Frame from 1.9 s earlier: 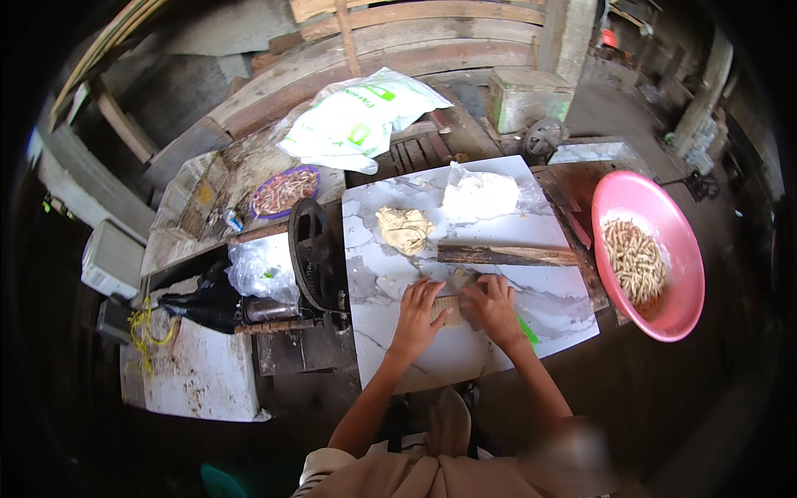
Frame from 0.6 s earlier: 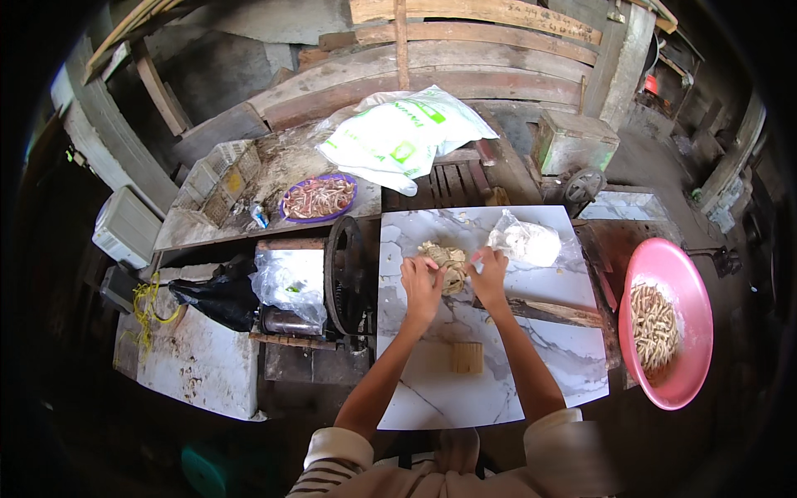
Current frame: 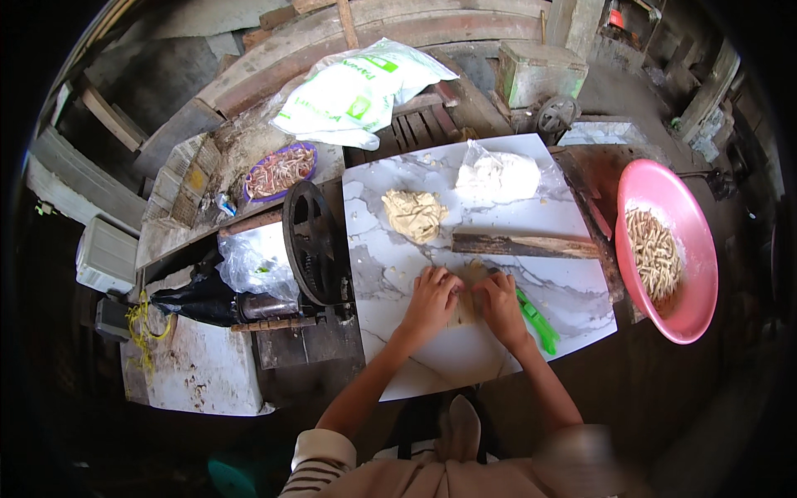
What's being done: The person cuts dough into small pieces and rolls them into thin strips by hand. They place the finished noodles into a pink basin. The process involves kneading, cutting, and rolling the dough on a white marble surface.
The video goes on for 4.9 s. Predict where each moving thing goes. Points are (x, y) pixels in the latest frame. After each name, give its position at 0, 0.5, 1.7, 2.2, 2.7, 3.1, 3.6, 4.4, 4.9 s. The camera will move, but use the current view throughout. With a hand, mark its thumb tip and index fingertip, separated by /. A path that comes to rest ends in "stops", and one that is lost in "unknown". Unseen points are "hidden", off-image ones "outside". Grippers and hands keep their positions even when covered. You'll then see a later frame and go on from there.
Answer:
thin dough strips: hidden hidden hidden hidden hidden hidden hidden (531, 320) (683, 237)
left hand: (450, 294)/(458, 286) (460, 297)/(460, 289) (678, 227)/(678, 222) (668, 244)/(672, 241) (519, 296)/(518, 290) (447, 295)/(448, 284) (449, 295)/(450, 288) (511, 318)/(516, 309) (682, 228)/(682, 220)
right hand: (485, 293)/(477, 289) (473, 298)/(474, 290) (683, 241)/(684, 238) (704, 229)/(703, 226) (540, 285)/(534, 283) (473, 282)/(458, 281) (466, 288)/(463, 283) (550, 319)/(556, 310) (695, 247)/(698, 244)

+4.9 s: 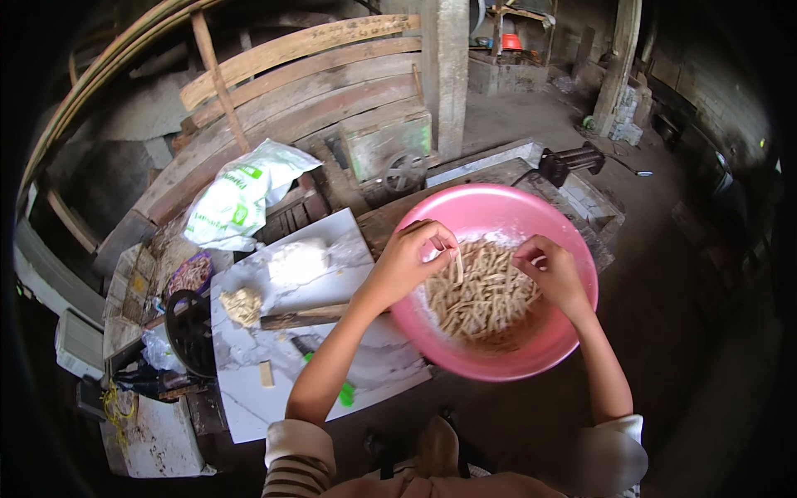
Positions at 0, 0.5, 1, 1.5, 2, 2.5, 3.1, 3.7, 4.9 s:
left hand: (453, 254)/(450, 246) (475, 261)/(475, 250) (413, 297)/(400, 298) (261, 375)/(256, 365) (277, 364)/(276, 356) (277, 367)/(273, 360) (304, 322)/(298, 313) (451, 237)/(451, 233) (310, 338)/(305, 336)
right hand: (515, 262)/(519, 257) (494, 257)/(496, 252) (449, 287)/(451, 284) (287, 362)/(280, 360) (298, 358)/(291, 354) (291, 364)/(288, 358) (337, 324)/(340, 317) (483, 252)/(489, 248) (329, 348)/(327, 343)

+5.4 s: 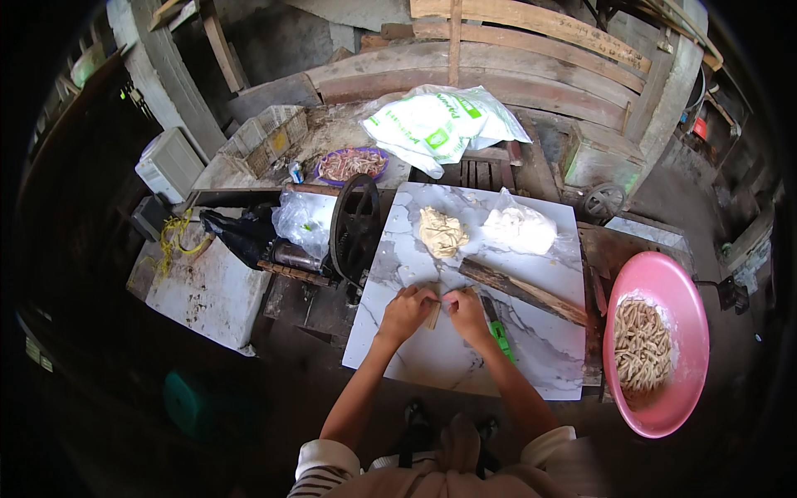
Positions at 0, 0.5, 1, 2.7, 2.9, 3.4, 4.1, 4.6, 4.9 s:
large lump of dough: (441, 232) (441, 232) (441, 232) (441, 232) (441, 232) (436, 239) (457, 214) (461, 214) (452, 233)
flat sliced dough piece: (432, 316) (431, 317) (455, 299) hidden hidden hidden hidden hidden hidden
left hand: (429, 304)/(431, 297) (432, 306)/(432, 298) (455, 293)/(455, 286) (500, 342)/(498, 347) (423, 292)/(428, 295) (410, 225)/(407, 216) (449, 209)/(456, 217) (440, 194)/(448, 210) (432, 216)/(444, 226)
right hand: (453, 306)/(445, 297) (443, 310)/(445, 302) (496, 316)/(503, 308) (574, 369)/(576, 366) (497, 311)/(499, 304) (425, 226)/(439, 204) (463, 199)/(468, 209) (500, 196)/(490, 208) (501, 200)/(491, 214)

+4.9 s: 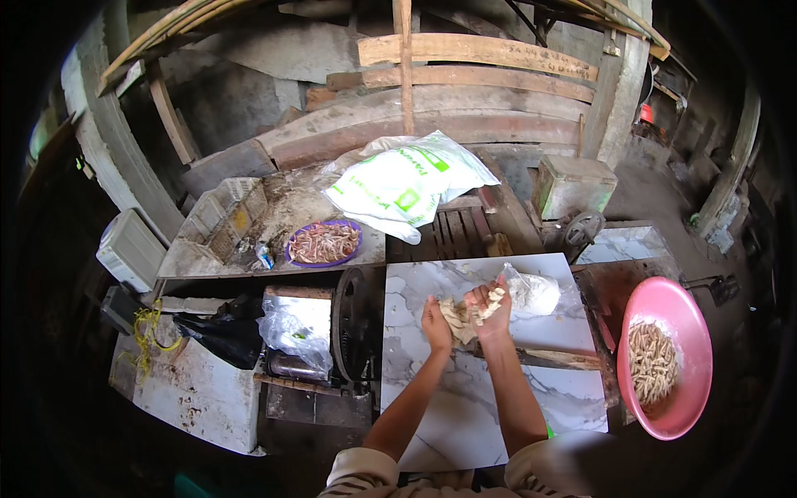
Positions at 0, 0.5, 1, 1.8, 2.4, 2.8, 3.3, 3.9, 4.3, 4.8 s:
large lump of dough: (460, 321) (445, 332) stops
small dough ball: (492, 300) (484, 313) (469, 319) (495, 356) (512, 381) (504, 385) (492, 390) (498, 401) (488, 403) (479, 420)
left hand: (427, 298)/(440, 304) (444, 293)/(448, 283) (466, 301)/(473, 305) (495, 360)/(474, 345) (453, 378)/(446, 340) (495, 364)/(509, 348) (477, 349)/(486, 373) (472, 387)/(445, 355) (463, 371)/(479, 351) (467, 376)/(479, 403)
right hand: (501, 273)/(494, 292) (499, 304)/(486, 294) (521, 313)/(526, 299) (490, 350)/(460, 351) (519, 354)/(519, 359) (504, 372)/(512, 360) (550, 369)/(555, 351) (520, 360)/(502, 384) (513, 374)/(503, 374) (539, 393)/(539, 377)

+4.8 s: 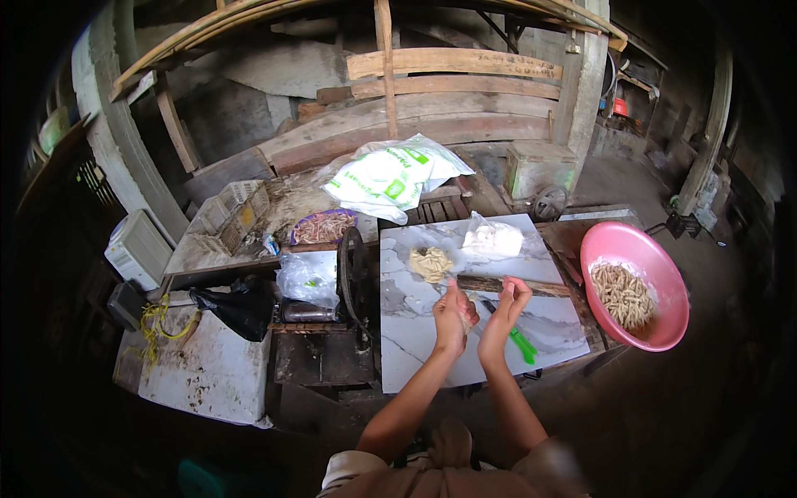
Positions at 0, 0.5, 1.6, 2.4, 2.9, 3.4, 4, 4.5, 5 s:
small dough ball: (463, 320) hidden (473, 326) (462, 330) (467, 322) (466, 315) (460, 320) (455, 323) (467, 338)
left hand: (448, 280)/(461, 304) (441, 291)/(428, 275) (469, 290)/(476, 303) (452, 275)/(466, 279) (448, 283)/(478, 285) (447, 291)/(472, 286) (413, 302)/(439, 292) (452, 312)/(454, 302) (467, 330)/(464, 313)
right hand: (507, 286)/(506, 278) (465, 293)/(447, 293) (501, 274)/(484, 264) (469, 311)/(465, 288) (467, 298)/(457, 288) (466, 291)/(458, 276) (438, 323)/(436, 315) (469, 308)/(461, 302) (470, 335)/(469, 324)

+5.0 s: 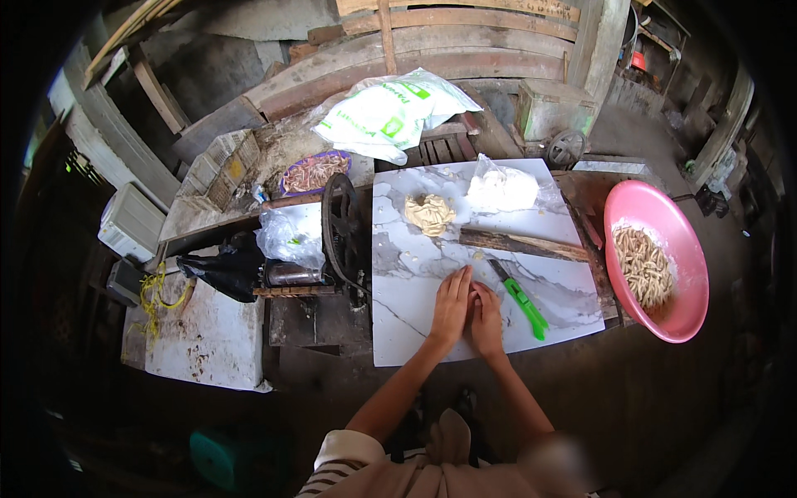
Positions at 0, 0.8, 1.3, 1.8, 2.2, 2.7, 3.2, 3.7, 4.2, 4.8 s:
wooden rolling pin: (524, 245) (524, 245) (523, 245) (508, 259) (499, 277) (492, 275) (499, 291) (500, 293) (498, 281) (485, 288)
green-handled knife: (519, 298) (581, 290) stops
small dough ball: (471, 306) (458, 294) (458, 294) (458, 294) (458, 294) (458, 294) (458, 294) hidden hidden hidden
left hand: (472, 293)/(469, 272) (555, 300)/(569, 276) (506, 252)/(509, 227) (468, 273)/(463, 246) (448, 276)/(440, 269) (437, 234)/(429, 236) (444, 273)/(428, 256) (439, 268)/(418, 248) (444, 265)/(441, 275) (426, 266)/(421, 263)
right hand: (475, 299)/(474, 285) (567, 303)/(574, 282) (523, 261)/(528, 237) (517, 274)/(518, 248) (468, 271)/(475, 275) (468, 250)/(473, 247) (467, 278)/(465, 263) (457, 279)/(465, 260) (452, 269)/(464, 275) (443, 270)/(452, 266)

